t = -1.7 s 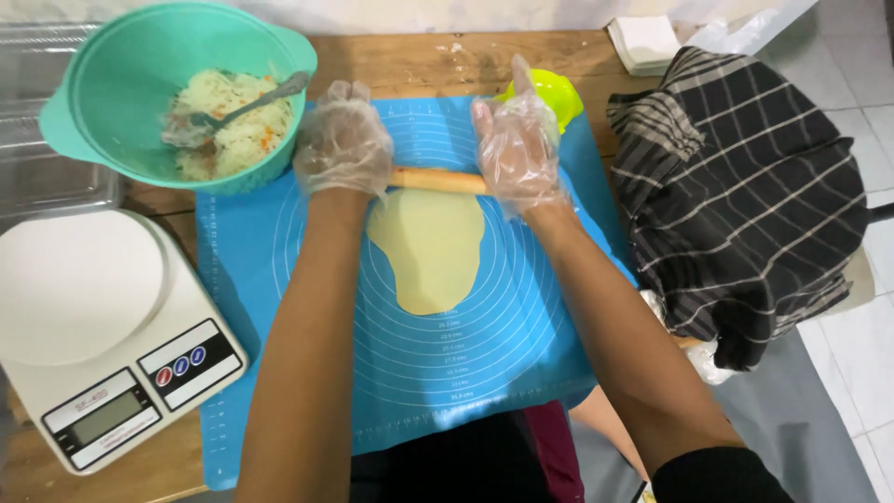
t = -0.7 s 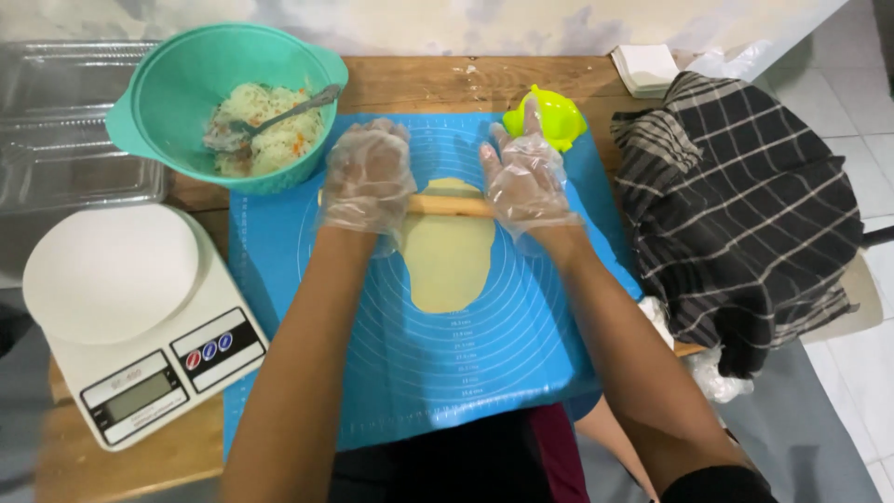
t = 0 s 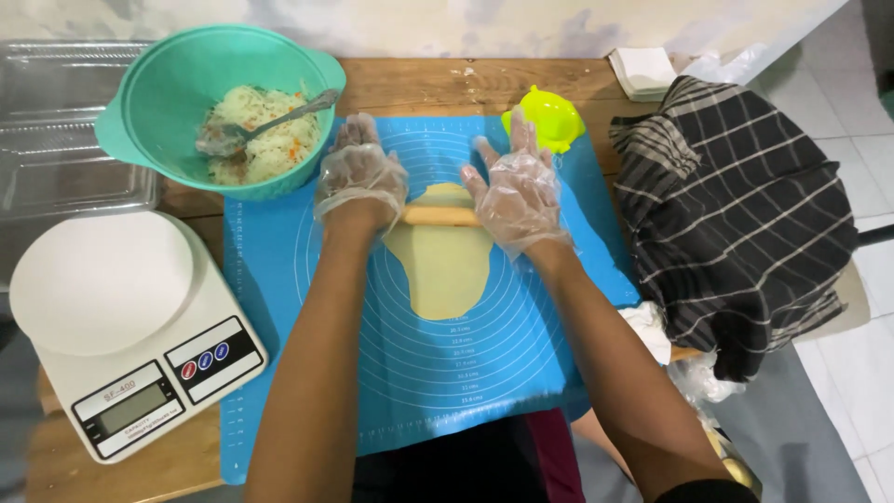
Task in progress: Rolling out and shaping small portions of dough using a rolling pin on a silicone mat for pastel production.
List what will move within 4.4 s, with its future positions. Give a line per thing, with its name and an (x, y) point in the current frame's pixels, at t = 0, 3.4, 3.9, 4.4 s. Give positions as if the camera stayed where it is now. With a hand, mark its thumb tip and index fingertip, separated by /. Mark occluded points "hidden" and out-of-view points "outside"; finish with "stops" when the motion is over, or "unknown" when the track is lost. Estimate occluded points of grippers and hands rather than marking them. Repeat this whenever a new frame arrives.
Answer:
wooden rolling pin: (440, 215) (449, 302) (446, 256) (448, 247)
left hand: (396, 158)/(363, 123) (385, 287)/(365, 226) (354, 236)/(358, 169) (377, 192)/(363, 144)
right hand: (465, 172)/(477, 147) (497, 289)/(497, 250) (484, 201)/(496, 163) (486, 191)/(490, 153)

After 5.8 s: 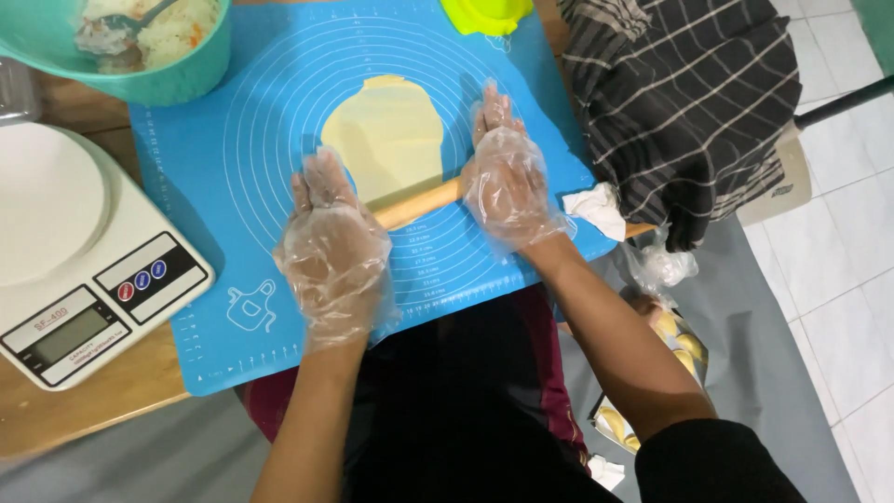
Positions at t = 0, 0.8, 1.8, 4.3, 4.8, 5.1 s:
wooden rolling pin: (418, 205) (425, 187) (400, 152) (392, 183) (397, 210) (392, 227)
flat pale dough sheet: (386, 149) (399, 147) (402, 165) (389, 150) (393, 140) (390, 141)
left hand: (346, 201)/(322, 155) (368, 160)/(325, 97) (360, 108)/(326, 38) (336, 160)/(303, 121) (341, 223)/(316, 177) (360, 243)/(317, 191)
right hand: (487, 127)/(481, 99) (492, 136)/(474, 66) (408, 106)/(427, 51) (440, 159)/(438, 120) (468, 200)/(457, 147) (496, 209)/(473, 157)

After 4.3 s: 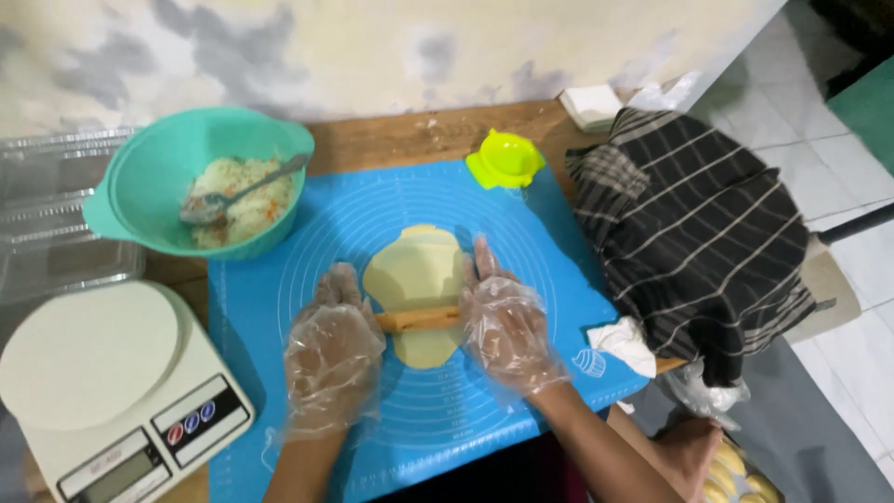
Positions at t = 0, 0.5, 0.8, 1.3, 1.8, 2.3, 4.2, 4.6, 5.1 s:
wooden rolling pin: (420, 320) (424, 353) (419, 370) (428, 306) (420, 257) (420, 223) (424, 258) (421, 240) (418, 222)
left hand: (372, 305)/(346, 271) (373, 366)/(353, 325) (389, 383)/(354, 336) (392, 263)/(357, 229) (379, 177)/(348, 158) (379, 138)/(367, 144) (392, 233)/(370, 206) (385, 197)/(364, 169) (386, 167)/(362, 142)
right hand: (465, 296)/(462, 260) (491, 342)/(479, 295) (517, 354)/(493, 305) (452, 273)/(460, 229) (433, 220)/(446, 192) (433, 170)/(447, 160) (517, 206)/(501, 168) (450, 199)/(459, 165) (447, 170)/(454, 141)

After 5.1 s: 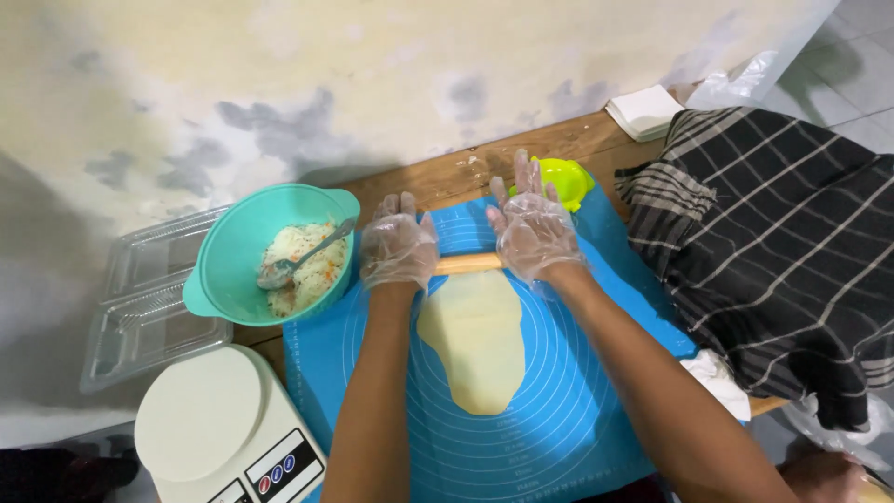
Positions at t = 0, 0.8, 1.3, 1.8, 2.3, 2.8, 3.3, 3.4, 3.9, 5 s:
wooden rolling pin: (467, 263) (464, 251) (463, 250) (466, 270) (467, 280) (468, 313) (488, 371) (494, 387) (470, 345) (510, 417)
flat pale dough sheet: (475, 338) (475, 334) (475, 333) (477, 338) (477, 336) (476, 344) (480, 356) (479, 359) (474, 337) (478, 342)
left hand: (432, 213)/(408, 192) (419, 192)/(399, 187) (420, 196)/(401, 193) (417, 229)/(402, 214) (403, 260)/(380, 248) (410, 306)/(397, 281) (439, 403)/(412, 367) (441, 401)/(403, 356) (427, 284)/(390, 259) (484, 438)/(441, 384)
right hand: (490, 211)/(495, 180) (489, 187)/(484, 171) (486, 190)/(482, 178) (497, 229)/(496, 209) (502, 255)/(500, 234) (561, 289)/(547, 249) (537, 391)/(530, 340) (541, 373)/(538, 329) (481, 276)/(491, 251) (553, 392)/(554, 330)

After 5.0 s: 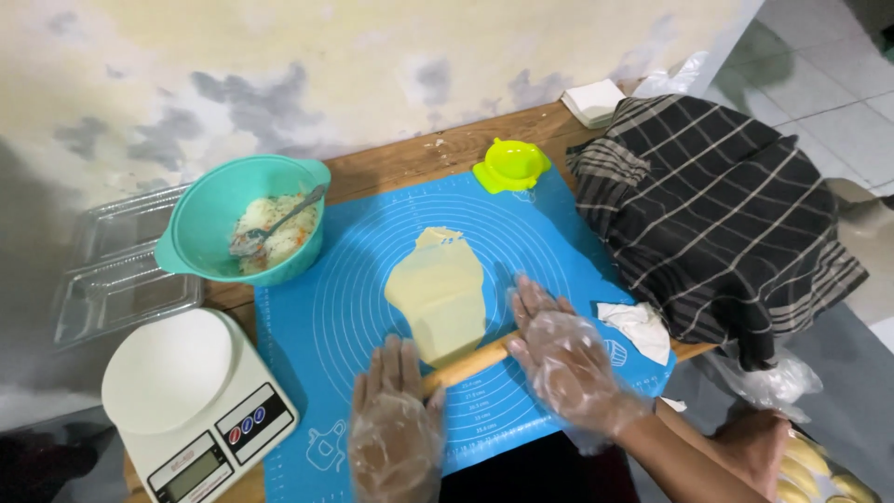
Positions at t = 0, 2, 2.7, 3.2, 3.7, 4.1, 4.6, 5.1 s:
wooden rolling pin: (469, 365) (461, 396) (458, 344) (458, 340) (477, 391) (445, 279) (447, 265) (440, 263)
flat pale dough sheet: (439, 293) (440, 311) (438, 296) (437, 289) (440, 307) (447, 306) (452, 300) (452, 298)
left hand: (445, 385)/(405, 336) (436, 410)/(390, 371) (423, 319)/(376, 293) (422, 318)/(383, 289) (438, 419)/(430, 384) (392, 279)/(372, 268) (348, 230)/(367, 205) (408, 207)/(381, 200)
right hand: (509, 342)/(509, 285) (510, 379)/(512, 311) (476, 293)/(471, 252) (473, 297)/(471, 261) (515, 387)/(506, 359) (485, 286)/(478, 269) (468, 191)/(474, 184) (443, 201)/(450, 194)

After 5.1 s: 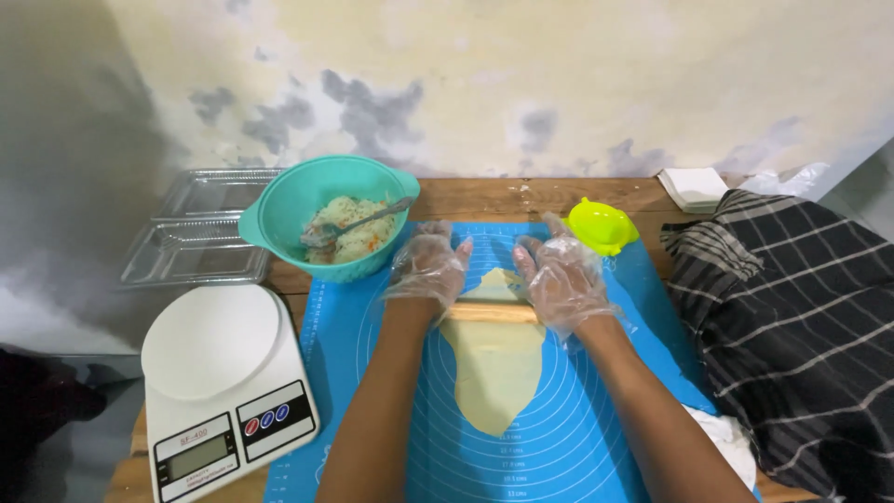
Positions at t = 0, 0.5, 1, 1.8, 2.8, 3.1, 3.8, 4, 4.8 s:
wooden rolling pin: (493, 312) (495, 319) (496, 325) (498, 337) (500, 359) (499, 365) (499, 378) (498, 380) (501, 408)
left hand: (475, 247)/(449, 233) (460, 243)/(424, 237) (464, 258)/(423, 241) (469, 283)/(425, 250) (479, 306)/(429, 267) (470, 321)/(432, 273) (451, 345)/(430, 308) (448, 351)/(423, 313) (451, 479)/(411, 434)
right hand: (516, 248)/(523, 244) (513, 261)/(528, 247) (546, 292)/(525, 262) (529, 274)/(559, 258) (530, 302)/(563, 277) (529, 316)/(560, 286) (545, 349)/(550, 308) (544, 357)/(552, 315) (570, 455)/(574, 419)

